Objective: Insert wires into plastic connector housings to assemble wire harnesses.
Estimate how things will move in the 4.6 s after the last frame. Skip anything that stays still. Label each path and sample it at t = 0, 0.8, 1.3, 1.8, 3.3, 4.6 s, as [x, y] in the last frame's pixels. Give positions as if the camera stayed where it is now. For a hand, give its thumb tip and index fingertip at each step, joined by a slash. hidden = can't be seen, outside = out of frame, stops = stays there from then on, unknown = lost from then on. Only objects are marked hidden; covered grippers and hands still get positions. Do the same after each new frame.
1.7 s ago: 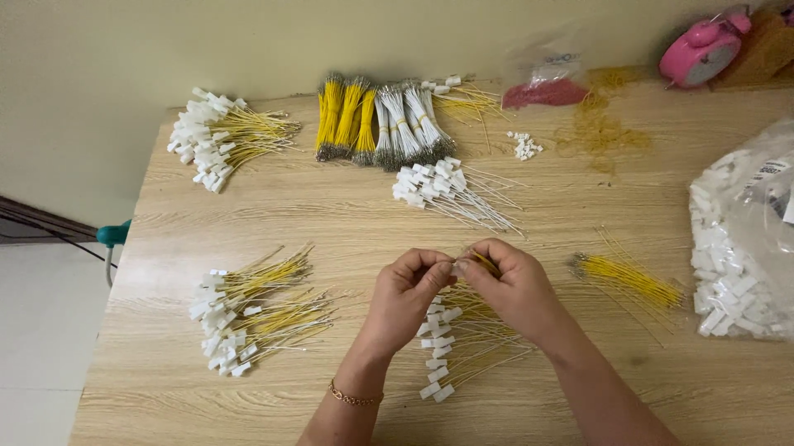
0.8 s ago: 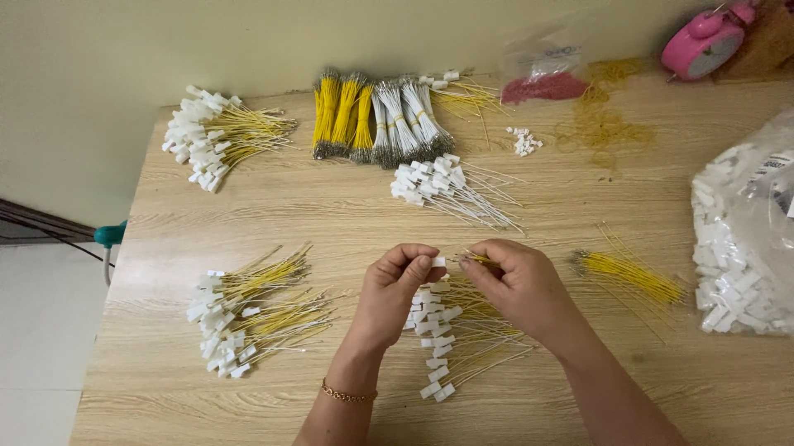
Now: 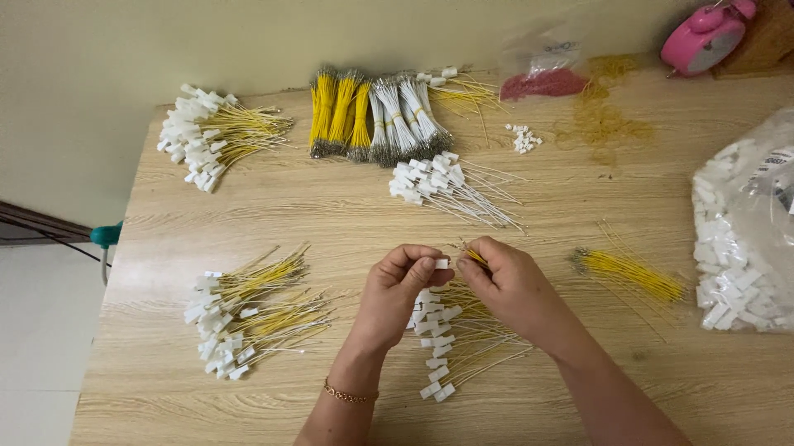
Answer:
small bunch of yellow wires: [475, 256] [466, 255] [481, 233] [483, 242] [477, 261] [464, 266]
white connector with wire: [442, 263] [446, 260] [423, 260] stops
white connector with wire: hidden hidden hidden [402, 225] [447, 263] [443, 273]
left hand: [430, 260]/[440, 257] [434, 252]/[442, 250] [414, 201]/[413, 189] [417, 230]/[408, 218] [433, 256]/[446, 257] [431, 254]/[441, 252]
right hand: [459, 266]/[467, 272] [459, 263]/[469, 270] [472, 244]/[472, 230] [468, 251]/[466, 245] [462, 269]/[464, 263] [461, 276]/[466, 271]

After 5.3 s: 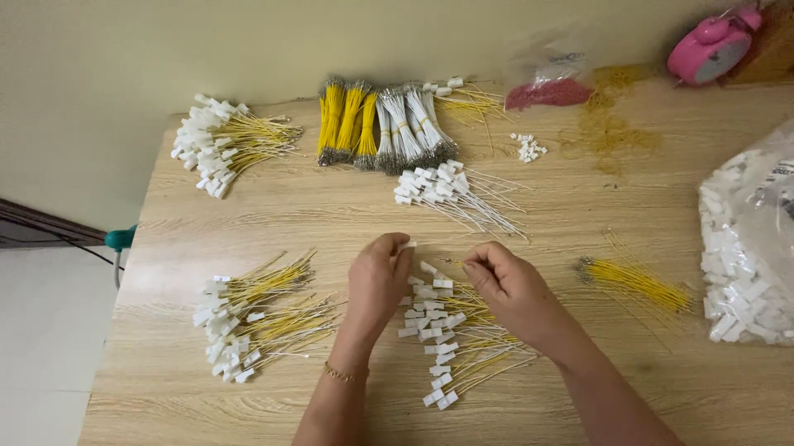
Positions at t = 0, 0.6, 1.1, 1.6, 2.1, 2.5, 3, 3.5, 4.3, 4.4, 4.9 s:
white connector with wire: [408, 244] [442, 267] [441, 265] [441, 269] [444, 272] [446, 271] [451, 270] [444, 280] stops
white connector with wire: hidden hidden hidden hidden hidden hidden hidden [402, 200] [419, 250] [430, 258] [444, 267]
left hand: [408, 250]/[404, 240] [436, 270]/[441, 269] [437, 267]/[443, 265] [430, 269]/[438, 263] [433, 270]/[442, 266] [434, 267]/[443, 264] [440, 270]/[446, 265] [399, 210]/[395, 199] [418, 253]/[417, 247] [428, 263]/[431, 259] [438, 270]/[440, 267]

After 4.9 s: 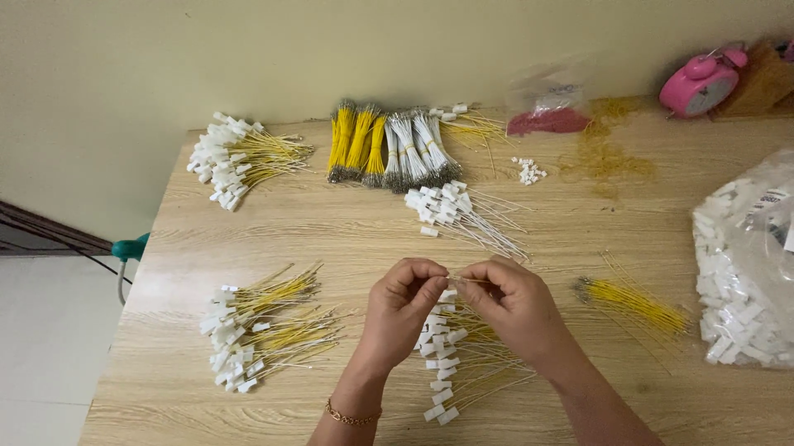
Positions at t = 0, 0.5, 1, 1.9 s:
small bunch of yellow wires: [475, 281] [486, 284] [484, 280] [481, 254]
white connector with wire: [447, 278] [448, 280] [452, 281] [437, 260]
left hand: [442, 281]/[443, 277] [434, 278]/[439, 272] [440, 279]/[444, 273] [432, 231]/[430, 221]
right hand: [459, 289]/[461, 281] [467, 290]/[469, 284] [471, 286]/[474, 284] [476, 262]/[475, 253]

